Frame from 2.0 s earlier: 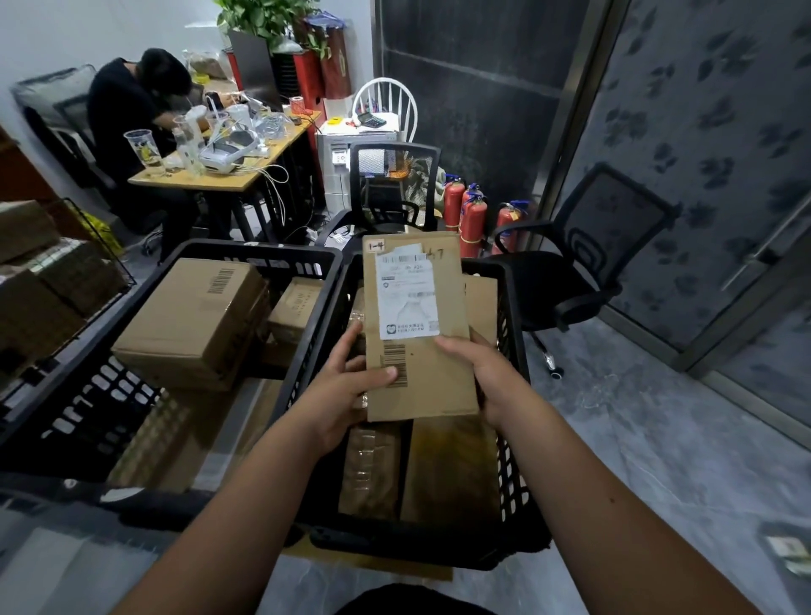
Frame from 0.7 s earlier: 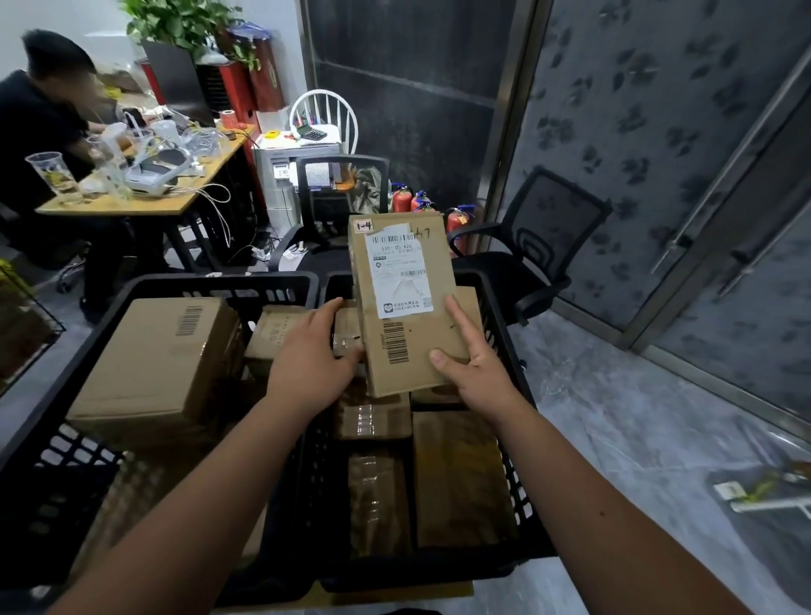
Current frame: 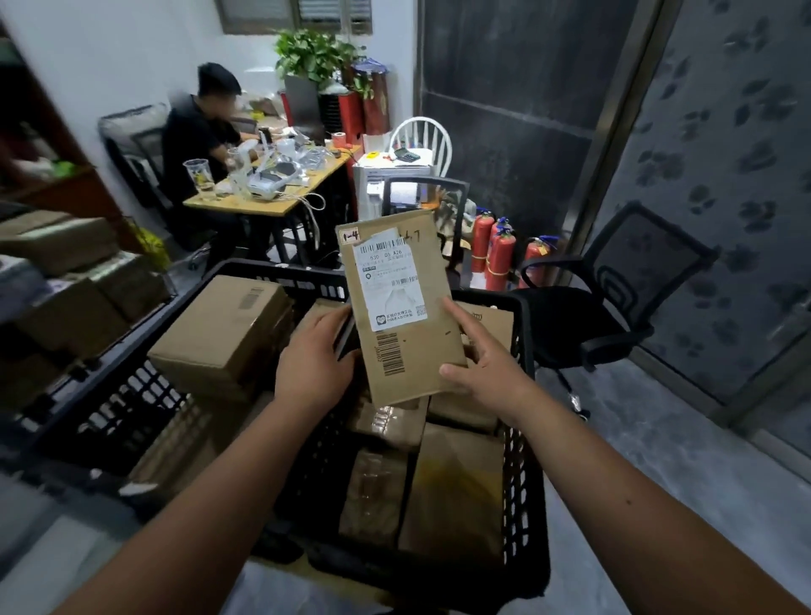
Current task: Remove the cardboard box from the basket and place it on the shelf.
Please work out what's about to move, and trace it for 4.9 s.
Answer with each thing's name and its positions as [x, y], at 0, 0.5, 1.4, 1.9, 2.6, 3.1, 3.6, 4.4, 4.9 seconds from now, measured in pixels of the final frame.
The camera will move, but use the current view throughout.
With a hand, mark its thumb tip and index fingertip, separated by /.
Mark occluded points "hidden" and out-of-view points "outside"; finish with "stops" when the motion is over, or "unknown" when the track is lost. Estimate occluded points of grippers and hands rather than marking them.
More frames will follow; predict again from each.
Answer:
tall flat cardboard box marked 1-4: [400, 308] [349, 381] hidden hidden hidden hidden hidden hidden hidden
left hand: [359, 349]/[347, 303] [289, 454]/[248, 414] unknown
right hand: [442, 369]/[443, 298] [406, 439]/[401, 347] outside unknown

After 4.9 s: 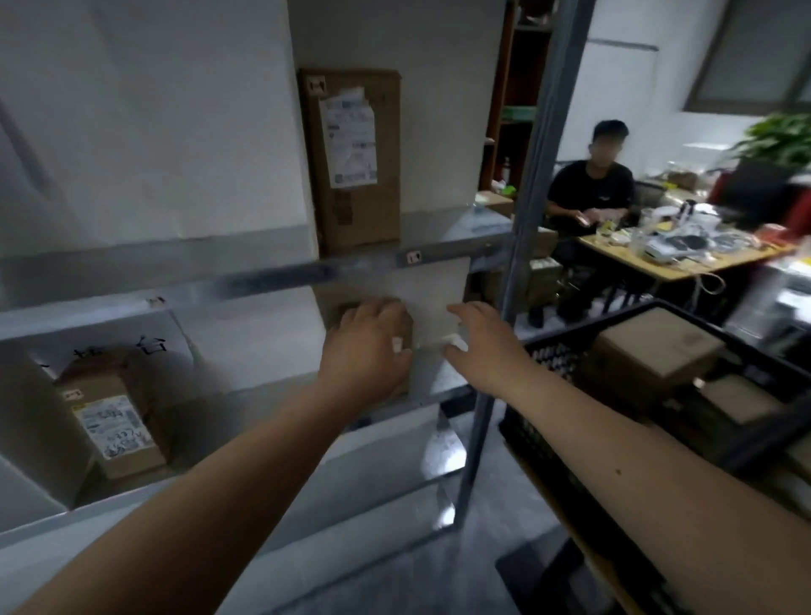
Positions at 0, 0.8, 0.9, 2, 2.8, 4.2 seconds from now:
left hand: [411, 349]/[403, 306] [759, 495]/[760, 442] [795, 505]/[795, 451] outside outside outside
right hand: [444, 348]/[450, 309] outside outside outside outside outside

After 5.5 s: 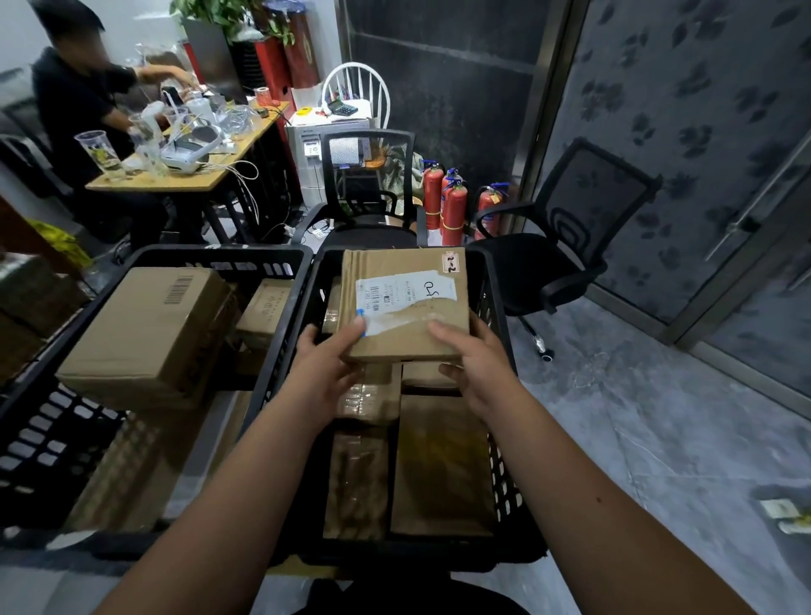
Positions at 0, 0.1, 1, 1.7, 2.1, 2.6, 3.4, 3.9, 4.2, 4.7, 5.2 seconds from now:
square printed cardboard box marked 2-2: [404, 304] [406, 307] [374, 320] [94, 334] outside hidden hidden hidden hidden hidden hidden
left hand: [366, 322]/[332, 321] [373, 332]/[364, 332] [368, 371]/[337, 338] [104, 452]/[33, 393] unknown
right hand: [430, 325]/[443, 308] [433, 324]/[447, 303] [392, 325]/[413, 296] [165, 379]/[136, 277] outside unknown

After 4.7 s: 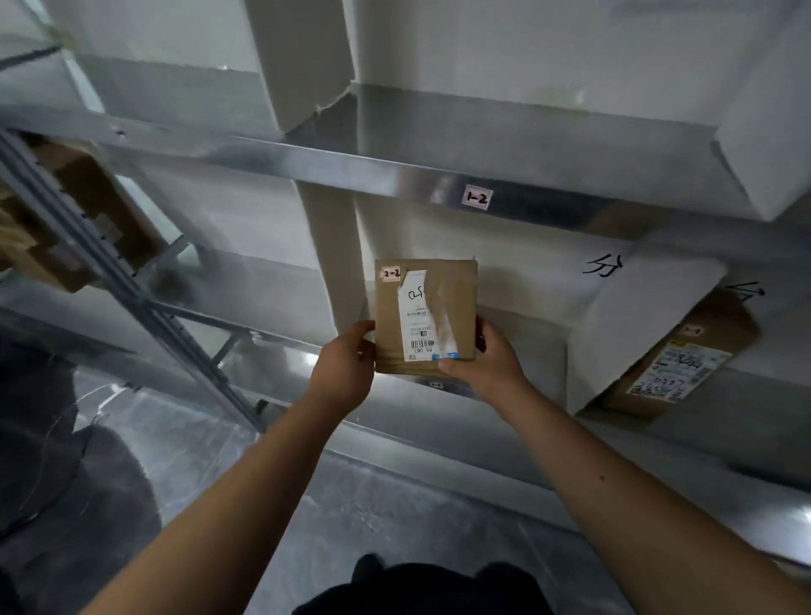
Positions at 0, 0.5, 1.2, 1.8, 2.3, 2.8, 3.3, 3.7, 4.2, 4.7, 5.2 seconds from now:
square printed cardboard box marked 2-2: [426, 316] [406, 305] [404, 295] [405, 293] [405, 293] [405, 293] hidden hidden hidden hidden hidden
left hand: [363, 351]/[374, 327] [365, 366]/[369, 316] [387, 344]/[384, 311] [384, 369]/[377, 338] [416, 420]/[417, 380] [643, 566]/[651, 510] outside unknown
right hand: [440, 368]/[460, 321] [418, 353]/[432, 323] [416, 348]/[425, 315] [422, 378]/[428, 355] [447, 416]/[461, 389] outside/[710, 575] outside unknown

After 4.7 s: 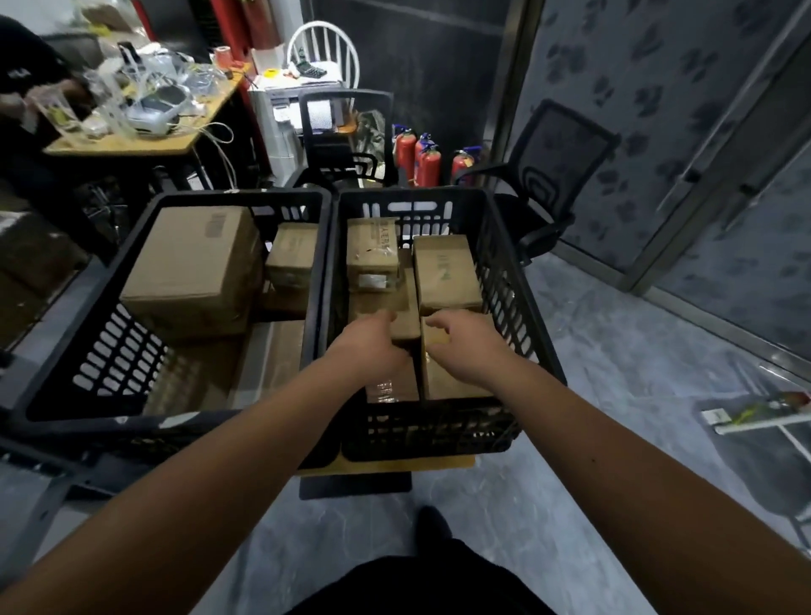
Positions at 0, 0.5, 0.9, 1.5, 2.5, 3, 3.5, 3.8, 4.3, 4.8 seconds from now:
small cardboard box marked 1-2: [373, 252] [373, 252] [373, 246] [414, 269] [446, 300] [442, 323] [432, 308] [422, 299] [410, 277] [423, 304]
left hand: [407, 358]/[396, 326] [385, 276]/[371, 255] [378, 268]/[357, 244] [405, 299]/[393, 267] [434, 316]/[421, 276] [439, 332]/[414, 302] [422, 286]/[416, 303] [413, 283]/[415, 297] [412, 280]/[405, 292] [414, 292]/[405, 281]
right hand: [430, 343]/[425, 319] [412, 270]/[403, 256] [404, 266]/[393, 239] [453, 286]/[446, 255] [445, 301]/[460, 278] [454, 273]/[465, 299] [443, 312]/[456, 283] [445, 298]/[455, 285] [435, 281]/[440, 276] [448, 279]/[461, 262]

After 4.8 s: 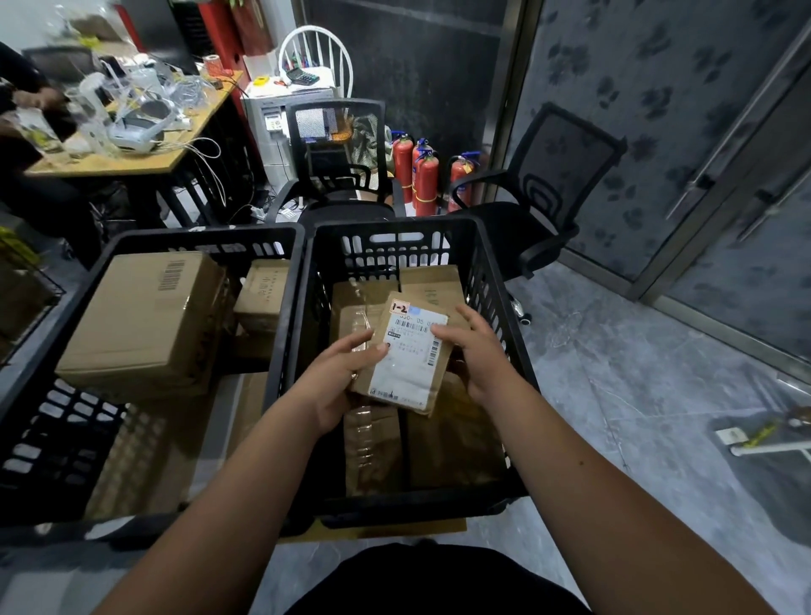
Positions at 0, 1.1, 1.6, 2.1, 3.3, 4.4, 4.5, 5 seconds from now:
small cardboard box marked 1-2: [405, 353] [360, 295] [118, 412] hidden hidden hidden hidden hidden
left hand: [388, 354]/[381, 335] [322, 327]/[301, 280] [94, 481]/[22, 473] unknown
right hand: [428, 334]/[445, 309] [377, 320]/[375, 266] [174, 419]/[120, 357] unknown

